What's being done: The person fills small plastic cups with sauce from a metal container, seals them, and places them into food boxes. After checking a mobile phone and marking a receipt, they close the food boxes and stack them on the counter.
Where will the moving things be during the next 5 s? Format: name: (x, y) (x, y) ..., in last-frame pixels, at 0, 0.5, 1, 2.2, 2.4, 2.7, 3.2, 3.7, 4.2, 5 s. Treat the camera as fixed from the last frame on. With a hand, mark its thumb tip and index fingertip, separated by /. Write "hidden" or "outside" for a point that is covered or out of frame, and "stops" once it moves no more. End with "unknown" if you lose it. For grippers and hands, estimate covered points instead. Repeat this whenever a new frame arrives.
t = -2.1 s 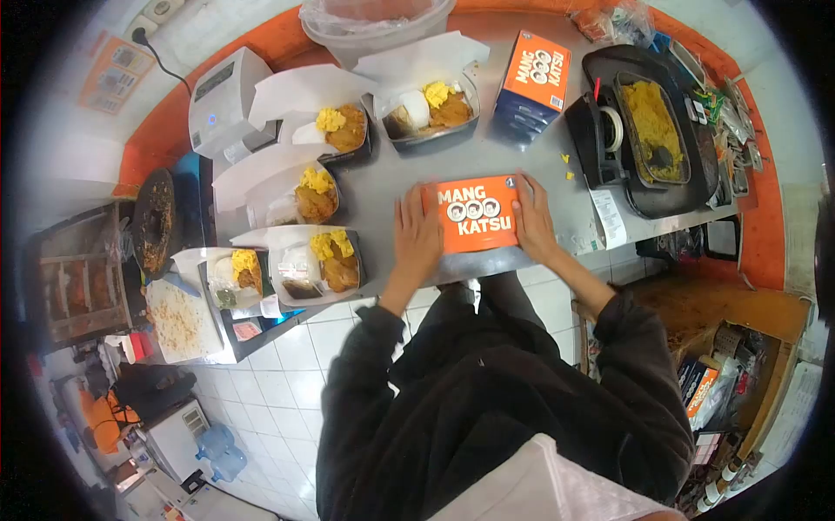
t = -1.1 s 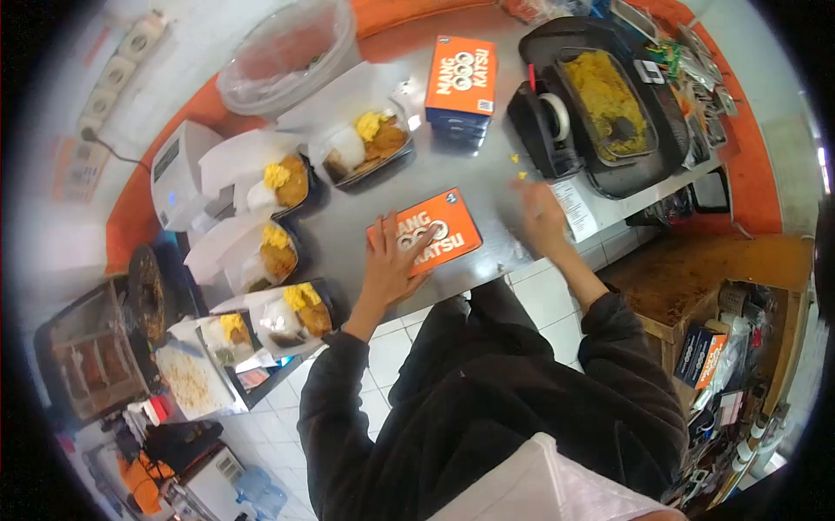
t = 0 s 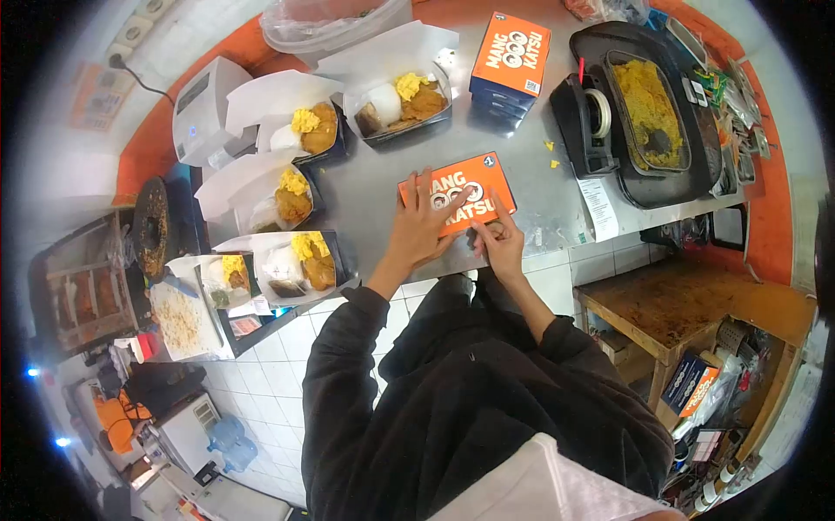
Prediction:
orange Mang Katsu food box: (458, 197) (463, 182) (526, 37) (522, 44) stops
orange Mang Katsu food box: (401, 104) (401, 104) (401, 104) (435, 215) (428, 222) (434, 222) (437, 219) (442, 212) (440, 210) (465, 195)
left hand: (458, 228)/(471, 187) (461, 212)/(460, 158) (555, 55)/(518, 7) (434, 215)/(423, 185) (413, 228)/(387, 209) (396, 237)/(383, 220) (409, 232)/(389, 217) (428, 251)/(434, 203) (450, 245)/(451, 201) (470, 231)/(476, 187)
right hand: (476, 221)/(476, 208) (512, 204)/(513, 178) (540, 179)/(531, 172) (507, 185)/(504, 172) (467, 192)/(471, 164) (469, 187)/(473, 181) (470, 197)/(475, 178) (474, 221)/(450, 204) (511, 204)/(497, 188) (581, 198)/(576, 201)

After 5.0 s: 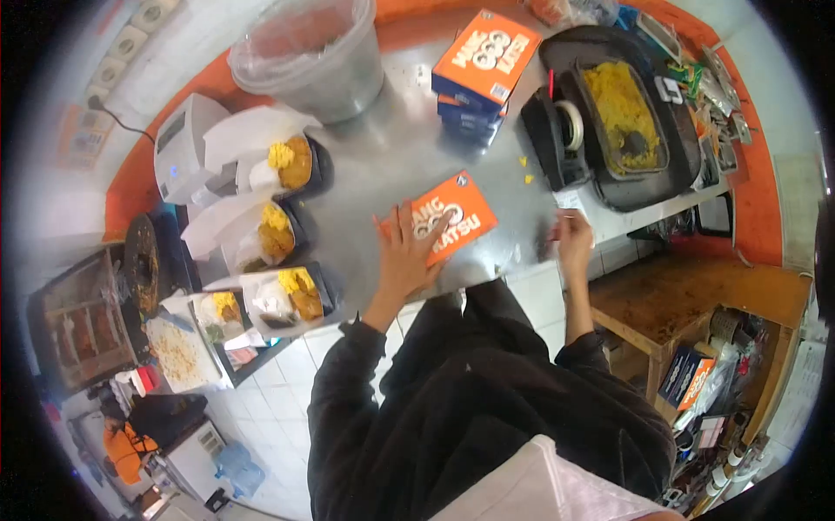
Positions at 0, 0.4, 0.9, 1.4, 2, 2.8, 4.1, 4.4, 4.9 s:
orange Mang Katsu food box: (441, 220) (447, 217) (417, 171) (504, 34) (494, 42) stops
orange Mang Katsu food box: (286, 298) (286, 298) (286, 298) (286, 298) (289, 299) (372, 256) (391, 241) (384, 249) (418, 204)
left hand: (448, 255)/(450, 213) (445, 251)/(447, 207) (435, 208)/(401, 141) (512, 80)/(482, 19) (237, 284)/(236, 268) (343, 286)/(313, 275) (376, 288)/(366, 242) (384, 292)/(366, 245) (409, 254)/(393, 215)
right hand: (557, 211)/(553, 215) (462, 243)/(463, 223) (500, 220)/(504, 191) (523, 205)/(514, 197) (325, 296)/(339, 294) (385, 227)/(391, 198) (414, 251)/(386, 240) (414, 259)/(388, 253) (577, 149)/(584, 150)

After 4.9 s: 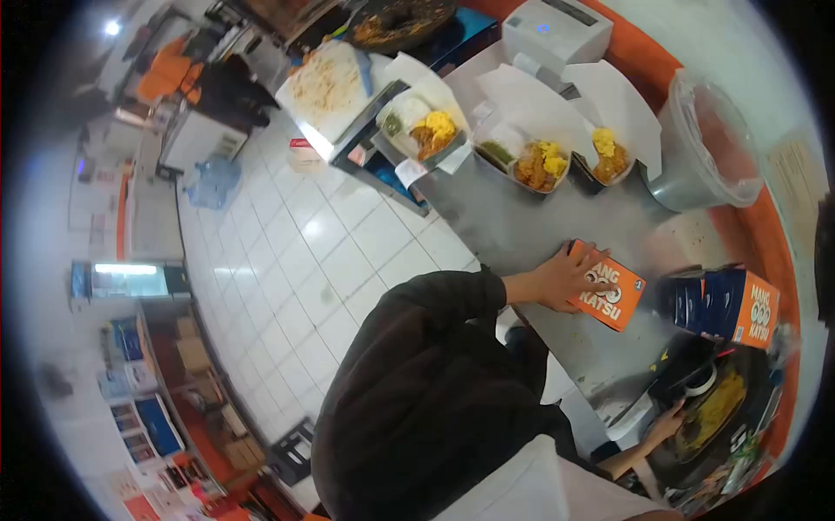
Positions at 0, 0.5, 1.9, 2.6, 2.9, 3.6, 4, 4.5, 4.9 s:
orange Mang Katsu food box: (604, 285) (606, 284) (628, 319) (628, 319) (628, 319) hidden hidden hidden hidden
orange Mang Katsu food box: (522, 159) (522, 159) (522, 159) (539, 235) (613, 296) (652, 325) (651, 324) (641, 316) (652, 323)
left hand: (580, 308)/(613, 284) (582, 310)/(615, 288) (594, 266)/(606, 230) (504, 202)/(498, 200) (579, 250)/(569, 245) (726, 288)/(727, 278) (650, 329)/(671, 302) (624, 281)/(628, 266) (648, 280)/(640, 269)
right hand: (685, 393)/(681, 397) (660, 411)/(659, 407) (599, 273)/(603, 264) (577, 272)/(589, 262) (641, 340)/(650, 331) (645, 325)/(654, 322) (601, 356)/(610, 344) (672, 346)/(671, 343) (685, 343)/(673, 345)

